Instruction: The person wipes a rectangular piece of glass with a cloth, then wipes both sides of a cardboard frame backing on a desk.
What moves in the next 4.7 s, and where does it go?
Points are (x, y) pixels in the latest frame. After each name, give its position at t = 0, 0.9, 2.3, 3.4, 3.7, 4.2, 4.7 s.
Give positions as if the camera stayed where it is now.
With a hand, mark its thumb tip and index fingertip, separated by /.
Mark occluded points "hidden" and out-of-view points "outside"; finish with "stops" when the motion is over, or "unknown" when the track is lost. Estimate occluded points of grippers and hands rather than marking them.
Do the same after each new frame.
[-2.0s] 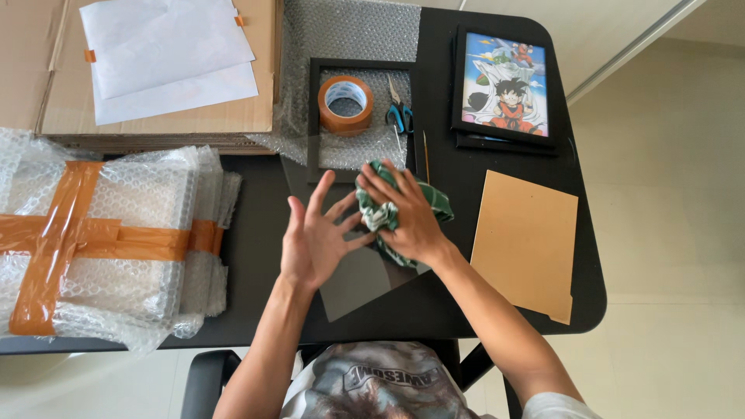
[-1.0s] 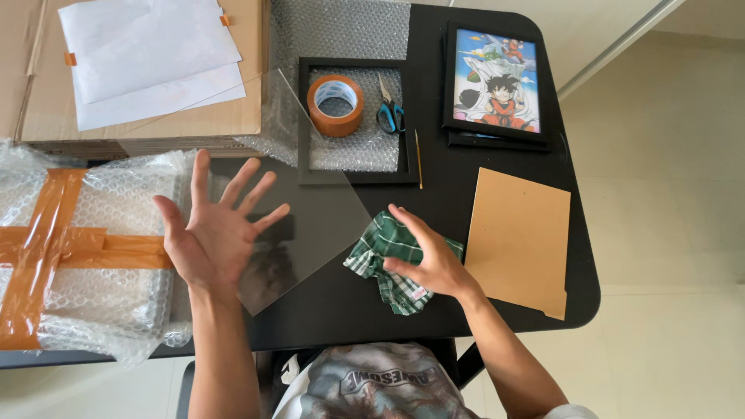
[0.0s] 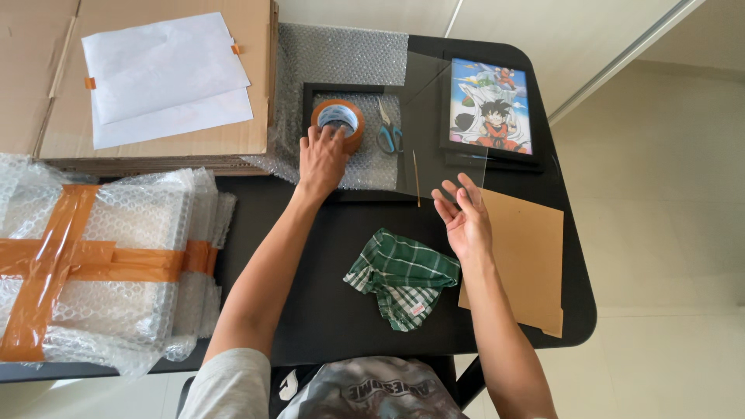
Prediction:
rectangular glass pane: (436, 126) (355, 134) (350, 140) (335, 144) stops
green plaid cloth: (402, 275) (402, 275) (402, 275) (548, 291) (563, 293) (600, 287) (461, 278)
orange tape roll: (338, 123) (238, 122) (220, 120) stops
cardboard frame backing: (518, 261) (518, 261) (518, 261) (518, 261) (522, 254) (508, 240) (485, 243)
left hand: (345, 159)/(344, 132) (249, 158)/(250, 147) (342, 209)/(341, 198) (462, 225)/(454, 219) (480, 245)/(463, 238) (454, 219)/(460, 222) (422, 228)/(438, 222)
right hand: (461, 191)/(463, 177) (393, 163)/(393, 152) (392, 182)/(402, 178) (538, 279)/(544, 254) (567, 277)/(564, 280) (613, 259)/(614, 256) (457, 292)/(431, 259)

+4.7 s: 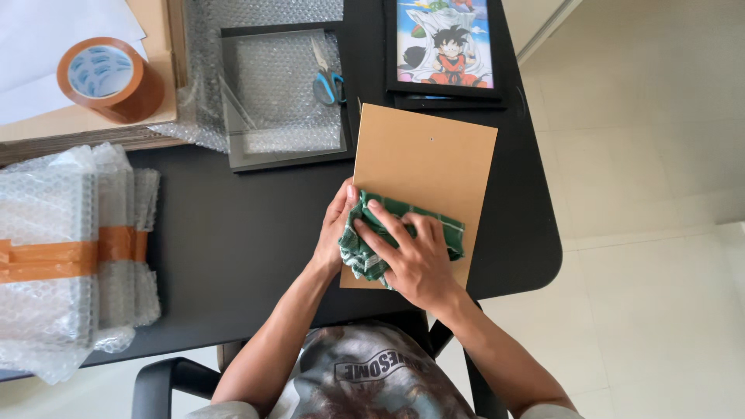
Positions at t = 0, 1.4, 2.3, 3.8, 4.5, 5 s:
green plaid cloth: (396, 236) (328, 232) (440, 229) (418, 236) (362, 305) (369, 259)
cardboard frame backing: (419, 196) (307, 184) (318, 152) (285, 159) (332, 231) (336, 250)
left hand: (353, 185)/(374, 177) (236, 175)/(260, 164) (230, 161)/(232, 143) (205, 176)/(243, 173) (297, 197)/(297, 201) (308, 222)/(292, 216)
right hand: (396, 251)/(359, 220) (311, 255)/(269, 239) (401, 243)/(413, 215) (382, 209)/(396, 190) (349, 295)/(333, 286) (354, 271)/(329, 250)

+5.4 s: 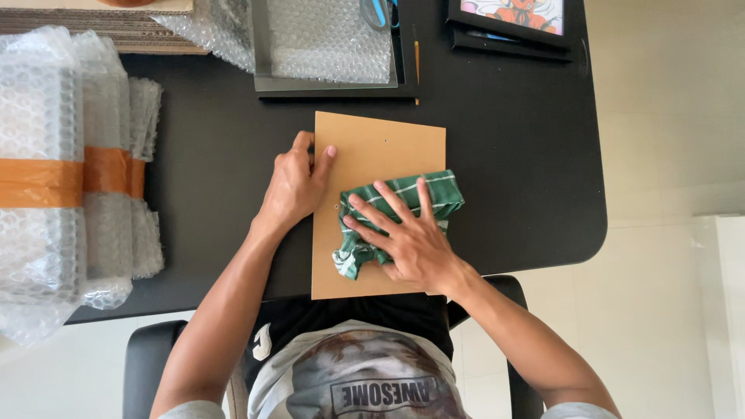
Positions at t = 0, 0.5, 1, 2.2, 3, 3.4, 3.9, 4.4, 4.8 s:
green plaid cloth: (396, 216) (397, 204) (386, 166) (468, 166) (422, 197) (434, 174) (385, 164) (409, 195) (385, 253)
cardboard frame backing: (380, 207) (384, 209) (389, 206) (394, 212) (386, 215) (384, 214) (378, 213) (381, 204) (381, 194)
left hand: (333, 152)/(323, 156) (337, 156)/(320, 145) (323, 155)/(325, 137) (342, 190)/(334, 142) (335, 169)/(322, 157) (360, 319)/(364, 257) (356, 300)/(350, 287) (345, 291)/(336, 299) (342, 295)/(337, 236)
right hand: (374, 259)/(347, 215) (382, 239)/(350, 199) (355, 202)/(334, 158) (429, 187)/(429, 148) (397, 232)/(380, 187) (401, 189)/(399, 151) (362, 199)/(336, 163) (378, 227)/(361, 187) (353, 305)/(332, 273)

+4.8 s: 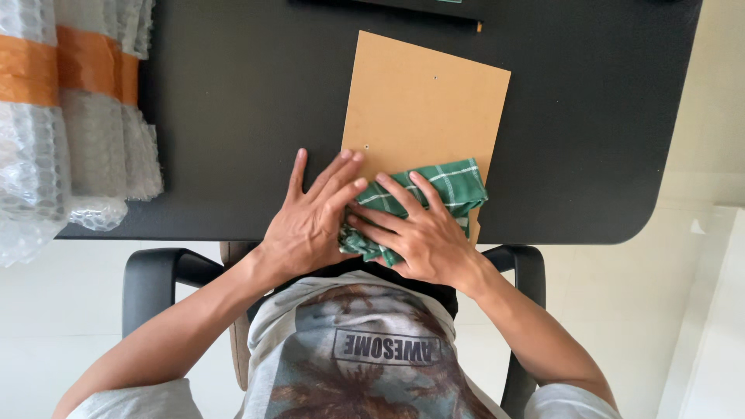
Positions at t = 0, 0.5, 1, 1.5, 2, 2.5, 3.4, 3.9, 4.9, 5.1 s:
green plaid cloth: (413, 207) (458, 164) (463, 200) (489, 148) (493, 151) (479, 175) (466, 122) (536, 90) (498, 175) (515, 225)
cardboard frame backing: (421, 140) (419, 143) (416, 137) (415, 129) (412, 149) (411, 114) (400, 120) (415, 104) (403, 101) (401, 107)
left hand: (359, 244)/(367, 183) (372, 248)/(370, 166) (370, 245)/(372, 165) (377, 243)/(378, 160) (388, 252)/(375, 168) (386, 232)/(370, 162) (335, 204)/(348, 172) (356, 199)/(360, 133) (360, 203)/(368, 133) (359, 205)/(364, 137)
right hand: (371, 258)/(352, 221) (415, 191)/(401, 154) (423, 235)/(407, 208) (440, 165)/(438, 140) (447, 160)/(445, 136) (441, 209)/(427, 165) (444, 158)/(418, 103) (503, 127)/(485, 75) (468, 214)/(444, 162) (492, 224)/(489, 200)

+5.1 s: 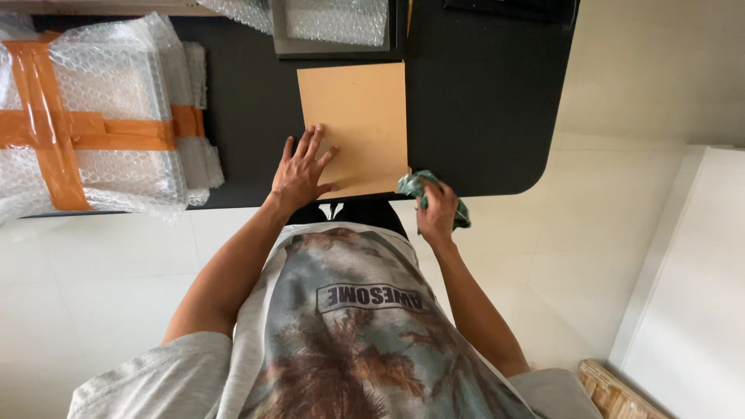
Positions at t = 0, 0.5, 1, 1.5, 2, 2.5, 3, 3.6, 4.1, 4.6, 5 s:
green plaid cloth: (433, 197) (417, 168) (415, 195) (410, 47) (363, 49) outside (338, 109) (338, 132) (324, 148) (394, 74) (405, 106)
cardboard frame backing: (355, 130) (353, 136) (323, 134) (324, 64) (326, 110) (353, 138) (339, 68) (345, 71) (343, 60) (291, 18) (297, 32)
left hand: (334, 192)/(334, 151) (334, 197)/(334, 152) (273, 173)/(289, 120) (247, 105)/(293, 94) (216, 118)/(292, 104) (215, 110)/(315, 86) (226, 109)/(315, 100) (246, 115)/(303, 77) (229, 92)/(308, 76) (137, 94)/(254, 52) (137, 103)/(223, 70)
right hand: (419, 196)/(418, 182) (389, 154)/(402, 151) (392, 197)/(380, 179) (409, 38)/outside (358, 66)/(335, 4) outside (340, 135)/(293, 98) (334, 136)/(293, 91) (329, 154)/(282, 110) (397, 87)/(363, 28) (399, 116)/(375, 76)

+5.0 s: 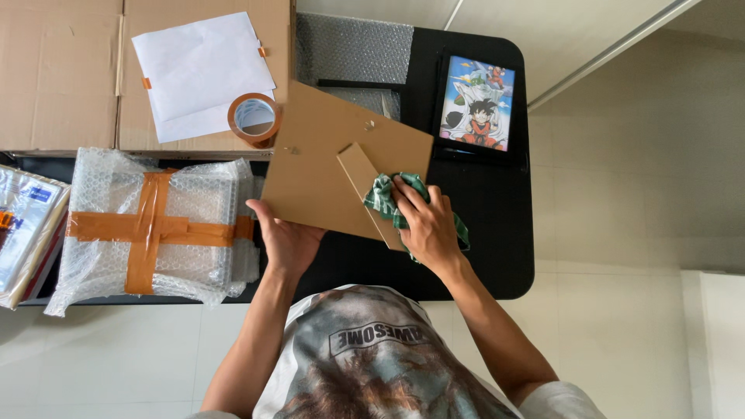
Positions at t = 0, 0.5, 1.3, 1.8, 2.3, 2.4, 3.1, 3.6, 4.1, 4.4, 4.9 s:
green plaid cloth: (410, 207) (446, 216) (427, 186) (410, 194) (468, 190) (473, 192) (440, 230) (495, 210) (444, 248) (408, 266) (449, 206)
cardboard frame backing: (346, 163) (360, 169) (377, 195) (366, 187) (365, 209) (362, 203) (386, 199) (363, 198) (403, 188) (387, 206) (374, 205)
left hand: (247, 198)/(301, 181) (248, 204)/(305, 185) (357, 176)/(343, 182) (322, 168)/(322, 183) (320, 185)/(318, 203) (319, 183)/(318, 200) (337, 166)/(336, 187) (311, 175)/(313, 192) (352, 228)/(353, 186) (356, 229)/(375, 237) (305, 228)/(334, 217)
right hand: (406, 214)/(390, 188) (428, 184)/(430, 188) (411, 188)/(410, 157) (412, 189)/(401, 165) (457, 158)/(450, 169) (457, 157)/(450, 169) (443, 188)/(436, 184) (441, 204)/(439, 198) (418, 235)/(424, 238) (385, 270)/(392, 242) (438, 196)/(452, 168)

